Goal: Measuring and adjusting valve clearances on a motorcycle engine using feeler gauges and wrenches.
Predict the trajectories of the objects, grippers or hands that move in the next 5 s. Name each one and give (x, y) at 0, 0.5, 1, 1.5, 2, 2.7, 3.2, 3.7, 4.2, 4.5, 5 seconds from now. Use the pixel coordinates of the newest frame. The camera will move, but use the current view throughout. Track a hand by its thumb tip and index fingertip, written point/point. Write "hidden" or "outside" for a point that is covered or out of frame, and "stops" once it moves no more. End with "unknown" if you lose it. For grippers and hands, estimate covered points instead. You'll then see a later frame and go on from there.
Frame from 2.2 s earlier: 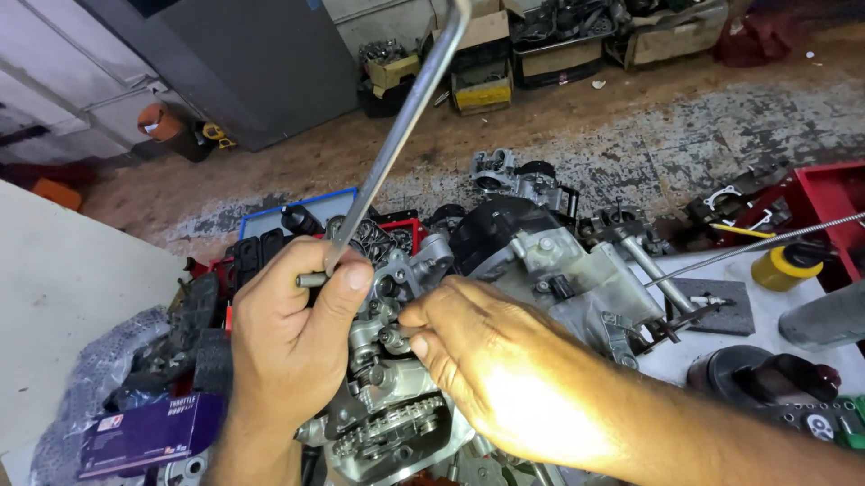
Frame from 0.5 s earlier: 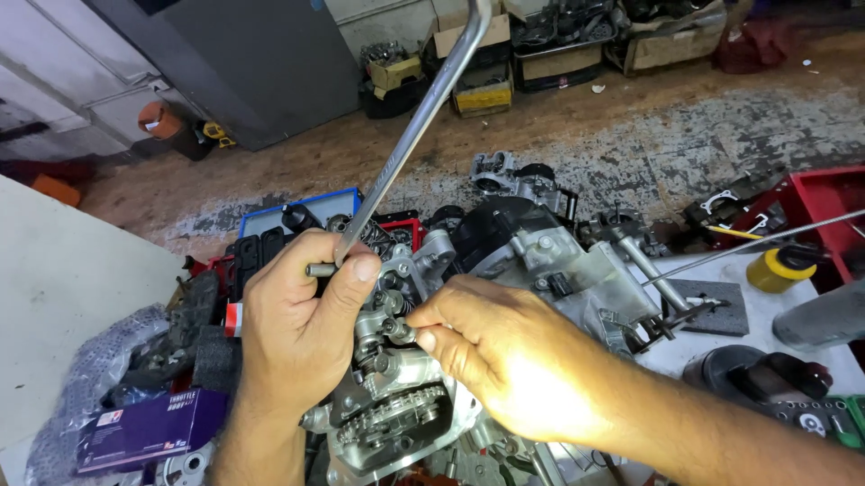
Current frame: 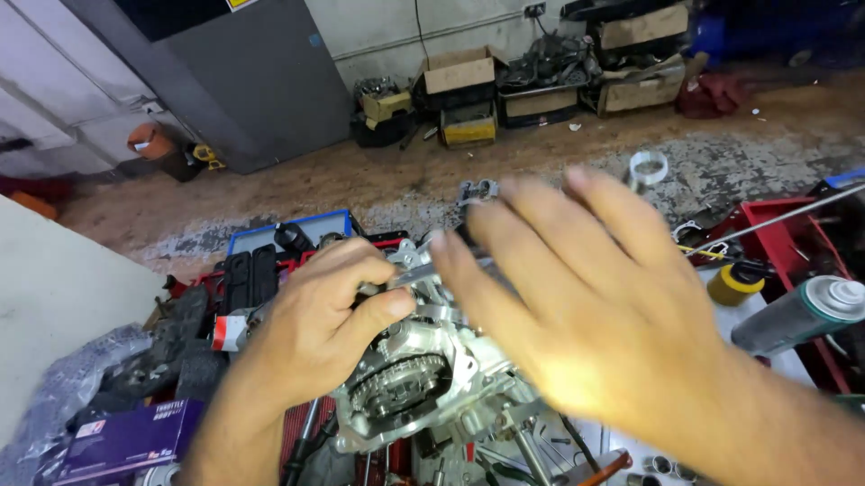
long offset ring wrench: (422, 273) (428, 273) (432, 275) (432, 281) (448, 299) (438, 294) (445, 302) (434, 279) (428, 279) (429, 284) (438, 146)
small metal tappet adjuster key: (368, 289) (370, 286) (378, 282) (377, 286) (375, 281) (369, 285) (372, 286) (376, 294) (385, 287) (386, 290) (365, 274)
left hand: (406, 296)/(392, 297) (380, 300)/(400, 254) (391, 300)/(419, 270) (388, 307)/(346, 321) (389, 294)/(401, 293) (384, 304)/(396, 297) (382, 305)/(393, 303) (383, 308)/(377, 300) (389, 303)/(365, 341) (386, 306)/(368, 339) (389, 258)/(370, 253)
right hand: (465, 264)/(449, 247) (512, 263)/(449, 235) (527, 274)/(456, 237) (531, 290)/(457, 241) (563, 340)/(472, 265) (474, 316)/(550, 313) (473, 333)/(538, 321) (460, 285)/(520, 257) (467, 289)/(529, 263) (451, 280)/(522, 262) (474, 292)/(499, 291)

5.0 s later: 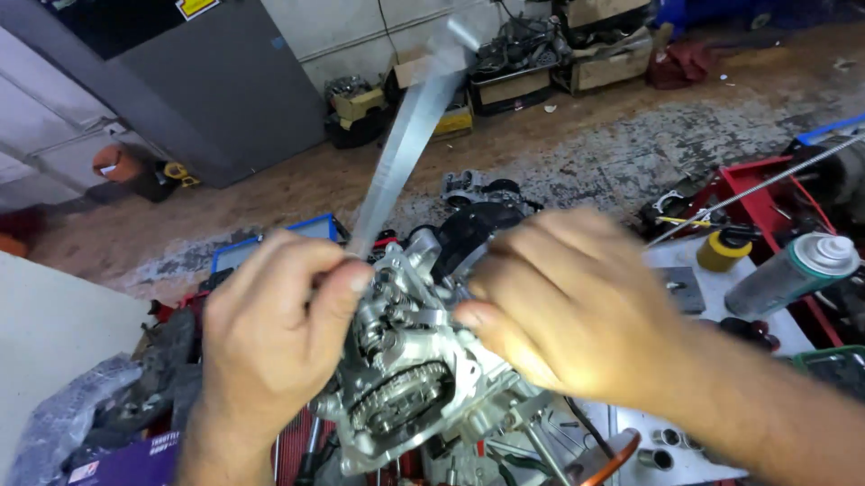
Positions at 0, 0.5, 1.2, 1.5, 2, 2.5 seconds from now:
long offset ring wrench: (403, 146) (345, 139) (350, 152) (357, 150) (348, 148) (356, 150)
small metal tappet adjuster key: (341, 290) (318, 275) stops
feeler gauge blade set: hidden (413, 312) (414, 312) (414, 315) (402, 286) (397, 291)
left hand: (362, 273)/(342, 268) (354, 250)/(347, 263) stops
right hand: (457, 301)/(484, 296) (422, 322)/(424, 316) (423, 317)/(419, 314) (432, 321)/(423, 319) (422, 287)/(414, 287) (406, 297)/(405, 298)

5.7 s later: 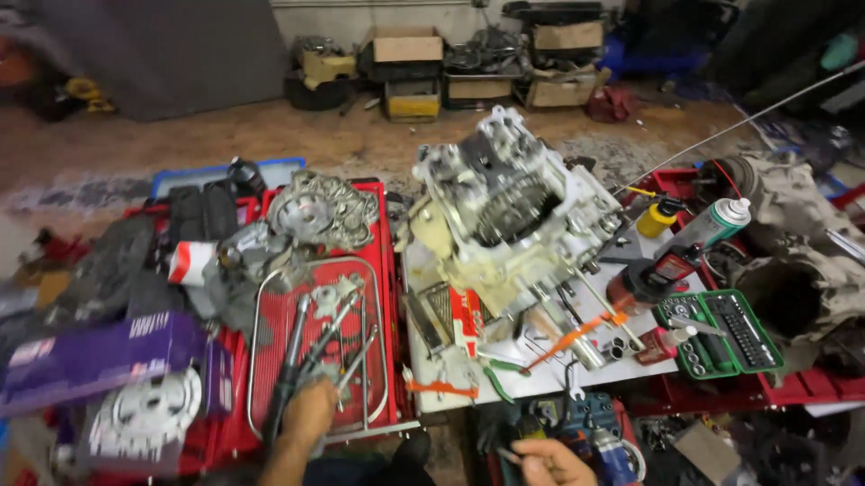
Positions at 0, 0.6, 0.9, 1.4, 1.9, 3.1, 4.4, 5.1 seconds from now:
feeler gauge blade set: (510, 455) (381, 334) (438, 172) (440, 172) (437, 172) (407, 336) (369, 357) (357, 348)
left hand: (332, 391)/(330, 398) (365, 315)/(370, 301) (411, 205)/(427, 176) (426, 226)/(431, 186) (422, 217)/(433, 182) (390, 375)/(391, 366) (349, 379)/(348, 387) (320, 345)/(324, 343)
right hand: (512, 451)/(501, 443) (401, 348)/(397, 349) (387, 346)/(382, 352) (390, 331)/(379, 328) (389, 331)/(379, 327) (443, 283)/(419, 291) (373, 346)/(371, 332) (384, 361)/(375, 371)

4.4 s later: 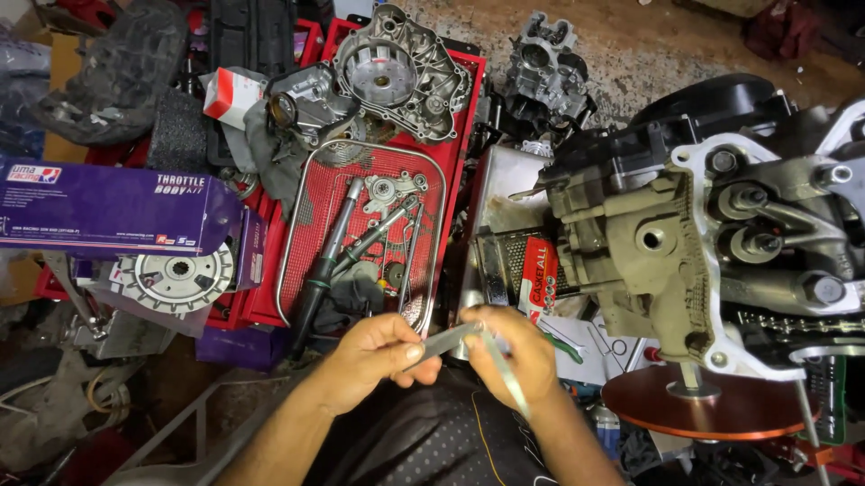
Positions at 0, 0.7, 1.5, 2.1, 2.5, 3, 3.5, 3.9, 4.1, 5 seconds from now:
feeler gauge blade set: (457, 337) (437, 309) (459, 302) (462, 327) (468, 314) (462, 312) (451, 312) (452, 314) (454, 315) (440, 309)
left hand: (422, 348)/(417, 354) (397, 296)/(402, 295) (447, 321)/(431, 341) (441, 362)/(441, 378) (441, 341)/(444, 365) (436, 338)/(434, 355) (433, 332)/(422, 356) (434, 339)/(417, 360) (440, 345)/(416, 363) (430, 325)/(443, 324)
right hand: (470, 335)/(472, 315) (463, 333)/(447, 335) (462, 340)/(457, 318) (485, 322)/(477, 301) (468, 315)/(469, 292) (478, 330)/(478, 301) (476, 339)/(476, 322) (480, 320)/(477, 311) (475, 323)/(483, 320) (488, 320)/(491, 317)

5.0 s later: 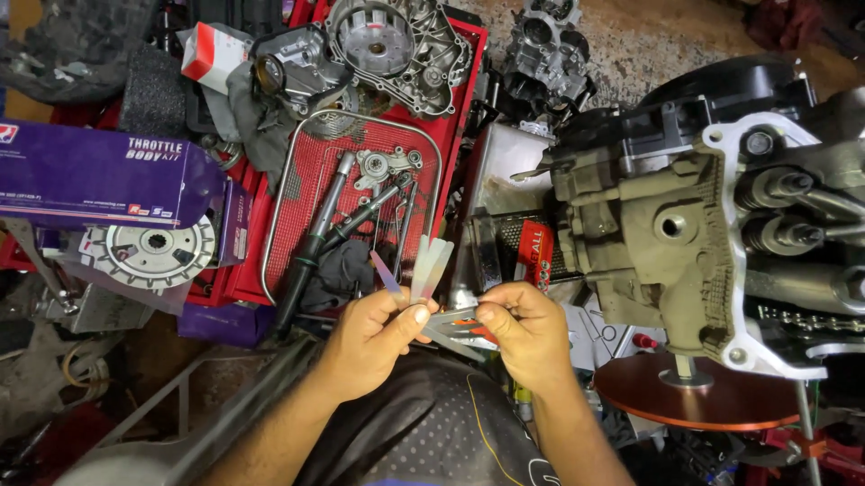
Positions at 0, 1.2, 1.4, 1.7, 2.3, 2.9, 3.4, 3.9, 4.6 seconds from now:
feeler gauge blade set: (432, 294) (433, 292) (434, 292) (435, 295) (433, 313) (422, 300) (412, 277) hidden hidden
single feeler gauge blade: hidden hidden hidden hidden hidden hidden hidden (311, 279) (296, 298)
left hand: (423, 311)/(436, 309) (427, 311)/(439, 305) (426, 313)/(437, 312) (426, 318)/(439, 312) (440, 333)/(432, 351) (421, 315)/(399, 339) (366, 299)/(374, 298) (292, 299)/(304, 303) (263, 304)/(280, 297)
right hand: (482, 307)/(485, 304) (488, 296)/(483, 282) (490, 296)/(486, 286) (488, 296)/(490, 303) (443, 321)/(450, 281) (428, 321)/(428, 282) (414, 275)/(414, 273) (389, 277)/(391, 276) (407, 244)/(403, 250)

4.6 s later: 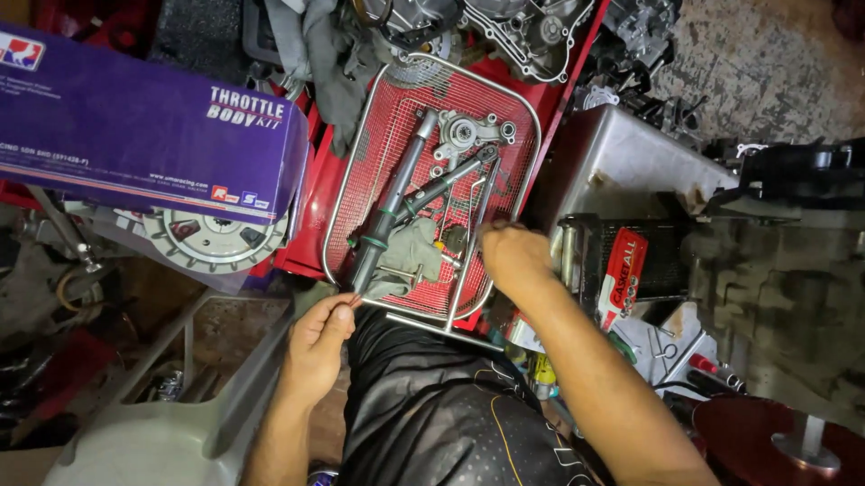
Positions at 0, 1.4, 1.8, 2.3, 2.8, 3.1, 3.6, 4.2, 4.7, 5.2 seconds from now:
small metal tappet adjuster key: hidden (663, 401) (691, 431) (779, 469) outside outside outside outside outside outside
single feeler gauge blade: (378, 304) (631, 371) (668, 382) (727, 451) outside outside outside outside outside outside
left hand: (344, 310)/(357, 298) (602, 359)/(616, 336) (623, 372)/(627, 356) (699, 445)/(723, 434) outside outside outside outside outside outside
right hand: (500, 251)/(492, 255) (706, 407)/(686, 385) (740, 440)/(714, 408) (760, 459)/(777, 459) outside outside outside outside outside outside

